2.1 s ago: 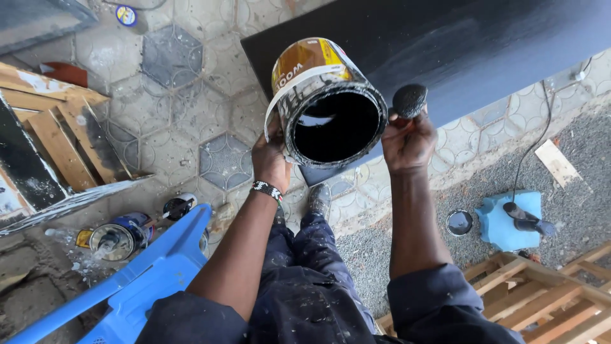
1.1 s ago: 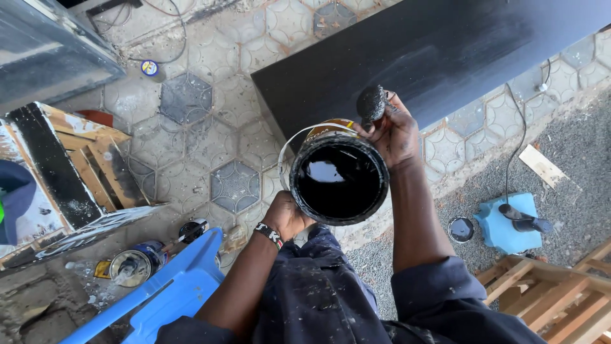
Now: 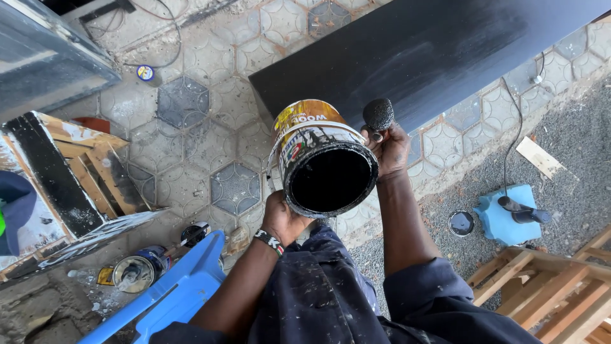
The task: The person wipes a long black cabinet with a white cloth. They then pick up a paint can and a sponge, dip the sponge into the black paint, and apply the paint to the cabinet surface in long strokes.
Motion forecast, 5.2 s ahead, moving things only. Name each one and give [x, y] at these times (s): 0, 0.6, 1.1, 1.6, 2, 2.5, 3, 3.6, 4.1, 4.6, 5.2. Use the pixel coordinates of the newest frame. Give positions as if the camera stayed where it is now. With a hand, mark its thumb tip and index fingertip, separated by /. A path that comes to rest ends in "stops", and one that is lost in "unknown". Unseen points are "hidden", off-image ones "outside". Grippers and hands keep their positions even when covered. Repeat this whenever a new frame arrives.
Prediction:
open wood finish paint can: [323, 159] [299, 111] [311, 112] [316, 108] [326, 99] [319, 102] [306, 92] [312, 97] [334, 122] stops
black paint-soaked sponge: [378, 116] [349, 172] [333, 172] [404, 136] [332, 174] [296, 195] [402, 129] [324, 190] hidden hidden [332, 158]
left hand: [299, 190]/[307, 177] [279, 141]/[280, 126] [290, 132]/[290, 114] [294, 123]/[301, 110] [299, 112]/[310, 106] [292, 111]/[307, 108] [287, 114]/[296, 108] [282, 128]/[286, 121] [295, 148]/[301, 146] [293, 147]/[301, 139] [293, 149]/[299, 144]
right hand: [386, 123]/[378, 121] [351, 171]/[354, 168] [337, 174]/[326, 174] [406, 139]/[405, 137] [331, 189]/[329, 184] [298, 204]/[299, 196] [392, 137]/[389, 140] [325, 199]/[330, 183] [330, 151]/[333, 142] [325, 140]/[330, 137] [340, 145]/[340, 144]

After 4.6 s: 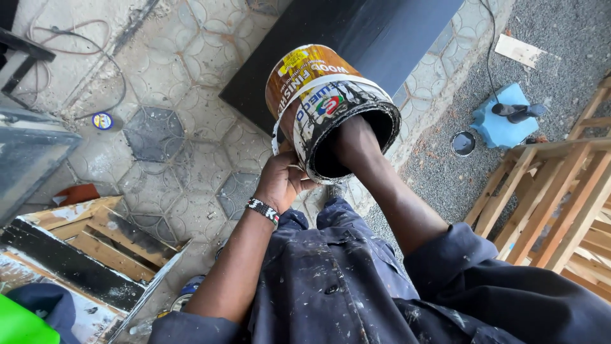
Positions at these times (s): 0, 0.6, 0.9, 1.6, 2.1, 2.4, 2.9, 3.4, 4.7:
open wood finish paint can: [331, 112] [328, 114] [326, 117] [328, 123] [345, 126] [349, 128] [338, 128] [345, 136] [346, 137]
black paint-soaked sponge: hidden [345, 151] [333, 151] [334, 174] [340, 168] [344, 164] [351, 158] hidden hidden
left hand: [301, 155]/[306, 144] [302, 157]/[305, 149] [304, 158]/[307, 151] [305, 160]/[312, 155] [313, 160]/[325, 155] [316, 162]/[328, 158] [310, 162]/[318, 155] [313, 169]/[322, 162] [315, 170]/[321, 163]
right hand: [328, 134]/[332, 129] [348, 136]/[347, 135] [344, 150]/[339, 133] [343, 170]/[338, 164] [343, 138]/[342, 128] [338, 140]/[341, 136] [356, 145]/[354, 146] [332, 125]/[330, 122] [350, 130]/[346, 135]

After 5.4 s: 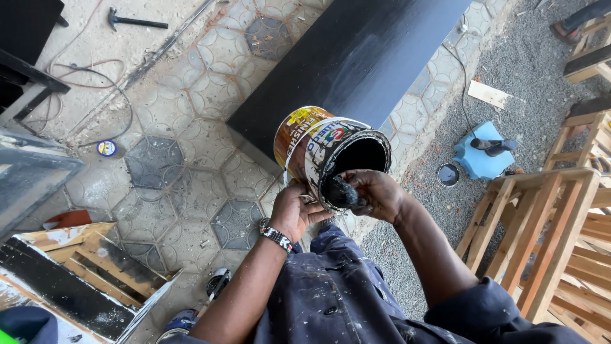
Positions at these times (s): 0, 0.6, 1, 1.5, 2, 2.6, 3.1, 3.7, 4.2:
open wood finish paint can: [330, 156] [322, 157] [319, 155] [333, 154] [293, 110] [292, 105] [301, 115] stops
black paint-soaked sponge: [342, 193] [342, 182] [342, 188] [347, 191] [370, 145] [345, 148] [378, 107] [351, 148] [298, 206]
left hand: [312, 186]/[312, 184] [309, 185]/[306, 188] [305, 184]/[304, 186] [317, 185]/[315, 185] [282, 148]/[284, 149] [280, 137]/[278, 128] [273, 140]/[271, 124] [280, 133]/[281, 119] [278, 134]/[279, 121]
right hand: [350, 185]/[342, 178] [342, 180]/[341, 175] [348, 176]/[350, 179] [354, 178]/[352, 184] [379, 148]/[375, 140] [352, 149]/[350, 148] [391, 105]/[384, 100] [358, 146]/[354, 148] [312, 206]/[312, 209]

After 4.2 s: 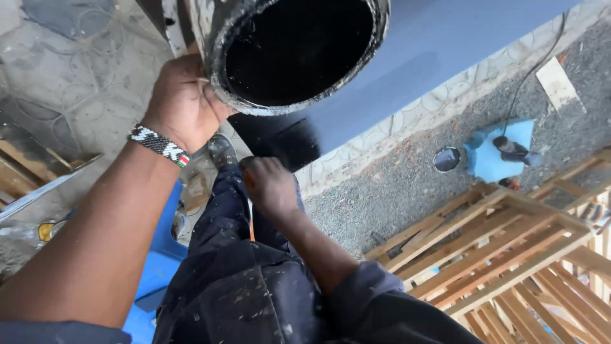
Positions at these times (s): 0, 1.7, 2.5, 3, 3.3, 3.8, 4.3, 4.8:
open wood finish paint can: [286, 46] [235, 19] [246, 121] [269, 190] [252, 225] [243, 211] [249, 191] [211, 143]
black paint-soaked sponge: [247, 166] [404, 63] [290, 246] [281, 242] [276, 239] [268, 235] [273, 273] [299, 262]
left hand: [226, 71]/[234, 44] [180, 67]/[210, 66] [186, 174]/[191, 168] [189, 230]/[190, 234] [172, 260]/[169, 262] [181, 248]/[176, 253] [189, 232]/[193, 228] [160, 194]/[175, 184]
right hand: [266, 173]/[265, 177] [395, 71]/[396, 63] [290, 265]/[304, 223] [276, 182]/[287, 166] [295, 183]/[302, 175] [289, 244]/[288, 218] [287, 264]/[279, 247] [307, 252]/[291, 231]

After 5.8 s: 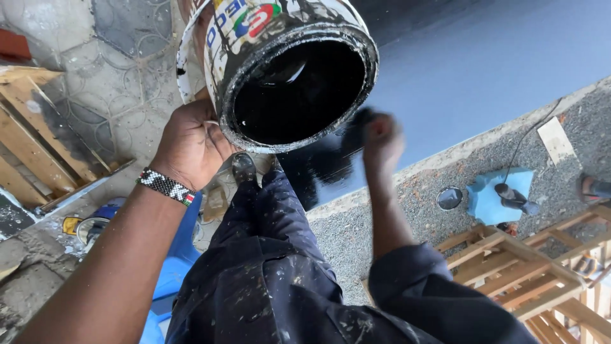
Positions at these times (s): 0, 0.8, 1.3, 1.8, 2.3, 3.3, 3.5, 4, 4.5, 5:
open wood finish paint can: [284, 65] [295, 71] [291, 66] [284, 64] [276, 64] [239, 59] [224, 50] [232, 61] [264, 150] [253, 218]
black paint-soaked sponge: [363, 122] [274, 167] [359, 122] [428, 84] [393, 85] [423, 66] [346, 106] [321, 161] [244, 214] hidden
left hand: [220, 114]/[226, 97] [233, 105]/[247, 90] [235, 94]/[251, 81] [233, 95]/[253, 76] [229, 99]/[245, 80] [185, 93]/[216, 86] [172, 99]/[200, 88] [175, 104]/[191, 105] [203, 159]/[204, 168] [165, 223]/[170, 221]
right hand: [363, 129]/[360, 127] [283, 175]/[285, 174] [361, 128]/[357, 129] [430, 92]/[432, 83] [396, 92]/[394, 103] [428, 67]/[428, 67] [346, 104]/[347, 111] [318, 172]/[327, 153] [250, 239]/[264, 208] [252, 188]/[262, 169]

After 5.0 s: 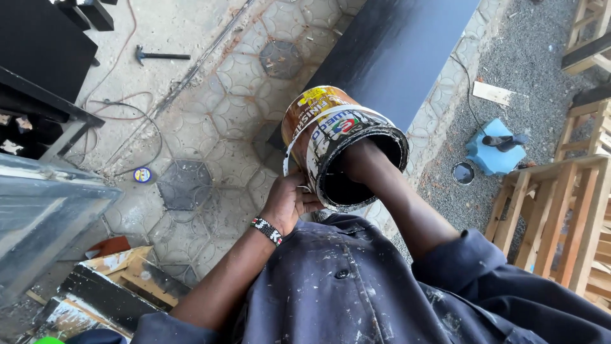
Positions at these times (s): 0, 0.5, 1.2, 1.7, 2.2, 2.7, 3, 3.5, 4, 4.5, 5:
open wood finish paint can: [345, 146] [333, 153] [322, 148] [320, 150] [324, 138] [326, 123] [320, 126] [305, 128] [268, 114] [277, 104] [286, 99]
black paint-soaked sponge: hidden hidden [336, 174] [341, 184] [352, 162] [344, 153] [340, 145] [363, 131] [344, 130] [314, 175] [327, 156]
left hand: [312, 175]/[311, 179] [301, 184]/[306, 186] [298, 177]/[299, 180] [297, 179]/[299, 182] [309, 165]/[307, 166] [317, 154]/[313, 154] [314, 157]/[312, 158] [294, 159]/[300, 159] [263, 154]/[265, 147] [257, 136]/[262, 131] [264, 120]/[269, 116]
right hand: [333, 159]/[331, 152] [326, 169]/[326, 166] [346, 173]/[342, 169] [346, 171]/[331, 167] [351, 152]/[350, 150] [348, 143]/[348, 143] [346, 140]/[344, 138] [370, 125]/[357, 119] [346, 130]/[348, 128] [317, 177]/[319, 174] [333, 158]/[334, 160]

